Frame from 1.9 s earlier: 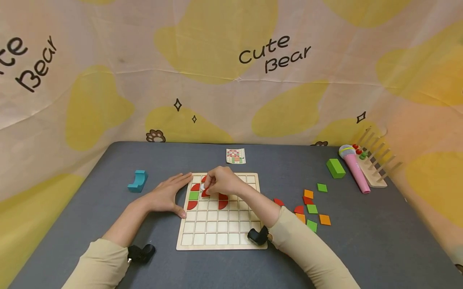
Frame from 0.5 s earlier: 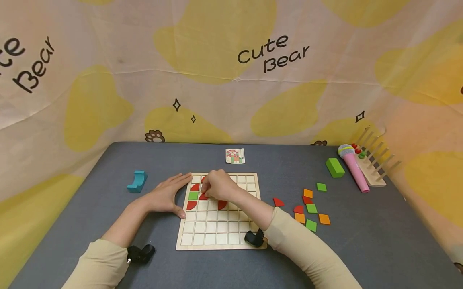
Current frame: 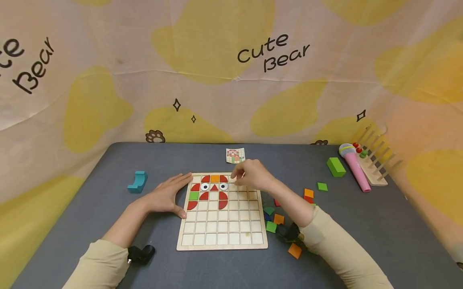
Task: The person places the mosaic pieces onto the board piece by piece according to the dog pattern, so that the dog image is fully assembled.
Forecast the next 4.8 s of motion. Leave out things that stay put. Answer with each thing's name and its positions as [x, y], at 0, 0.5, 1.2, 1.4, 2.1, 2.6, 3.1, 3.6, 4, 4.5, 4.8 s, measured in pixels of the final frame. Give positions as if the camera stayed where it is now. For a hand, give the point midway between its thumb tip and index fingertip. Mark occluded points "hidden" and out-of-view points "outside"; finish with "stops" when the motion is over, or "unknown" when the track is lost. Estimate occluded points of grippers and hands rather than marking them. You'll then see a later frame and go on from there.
red quarter-circle tile: [277, 203] [277, 203] [277, 201] [276, 200] [253, 189] [218, 197] [205, 204] stops
right hand: [231, 183] [275, 183] [273, 202] [272, 203] [249, 194] [215, 196] [198, 201] [196, 204] [195, 205] [196, 204] [203, 196]

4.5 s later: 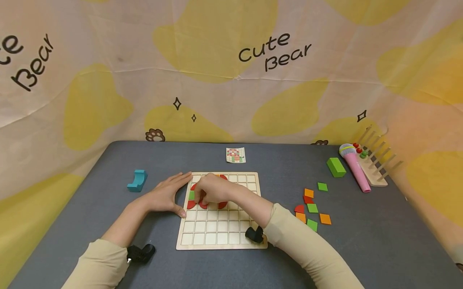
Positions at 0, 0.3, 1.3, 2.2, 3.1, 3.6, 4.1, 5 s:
orange square tile: [278, 219] [278, 219] [278, 219] [279, 219] [267, 206] [234, 195] [213, 199] [213, 204]
right hand: [196, 203] [203, 196] [270, 200] [276, 220] [264, 206] [230, 195] [209, 196] [209, 202]

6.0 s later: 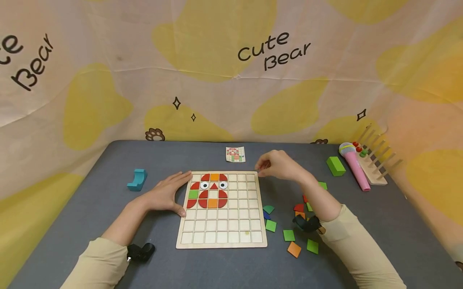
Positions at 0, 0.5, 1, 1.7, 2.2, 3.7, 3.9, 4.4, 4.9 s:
green square tile: [323, 185] [323, 185] [319, 185] [313, 184] [278, 177] [213, 212] [213, 211] [212, 213] [211, 214]
right hand: [255, 174] [299, 175] [312, 187] [309, 184] [275, 177] [210, 213] [209, 210] stops

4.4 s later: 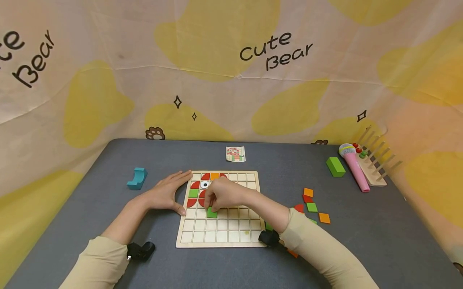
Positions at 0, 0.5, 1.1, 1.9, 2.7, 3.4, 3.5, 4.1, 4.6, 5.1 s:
green square tile: [269, 226] [269, 226] [269, 226] [269, 226] [271, 225] [274, 224] [274, 224] [239, 212] [215, 214] [211, 222]
right hand: [207, 210] [207, 209] [244, 193] [267, 209] [268, 226] [273, 227] [272, 227] [234, 211] [212, 212] [210, 218]

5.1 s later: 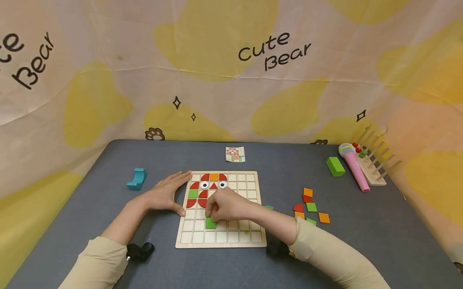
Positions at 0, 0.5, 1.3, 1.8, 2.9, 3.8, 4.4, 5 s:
green square tile: [288, 235] [288, 235] [288, 235] [288, 235] [285, 230] [280, 224] [252, 220] [213, 228]
right hand: [209, 219] [209, 221] [234, 201] [272, 214] [284, 232] [275, 227] [248, 221] [214, 224]

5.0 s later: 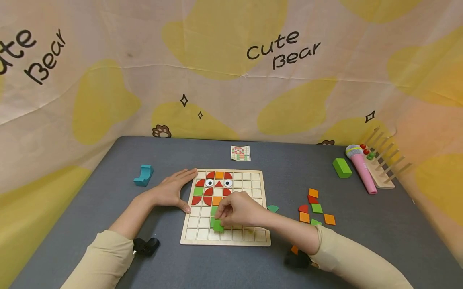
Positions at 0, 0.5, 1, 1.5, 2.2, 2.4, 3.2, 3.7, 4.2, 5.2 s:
orange square tile: [313, 193] [313, 193] [313, 193] [313, 193] [313, 193] [313, 193] [315, 194] [316, 194] [296, 186] [236, 202]
right hand: [219, 222] [214, 230] [212, 232] [215, 226] [283, 181] [298, 184] [312, 197] [312, 194] [291, 182] [232, 200]

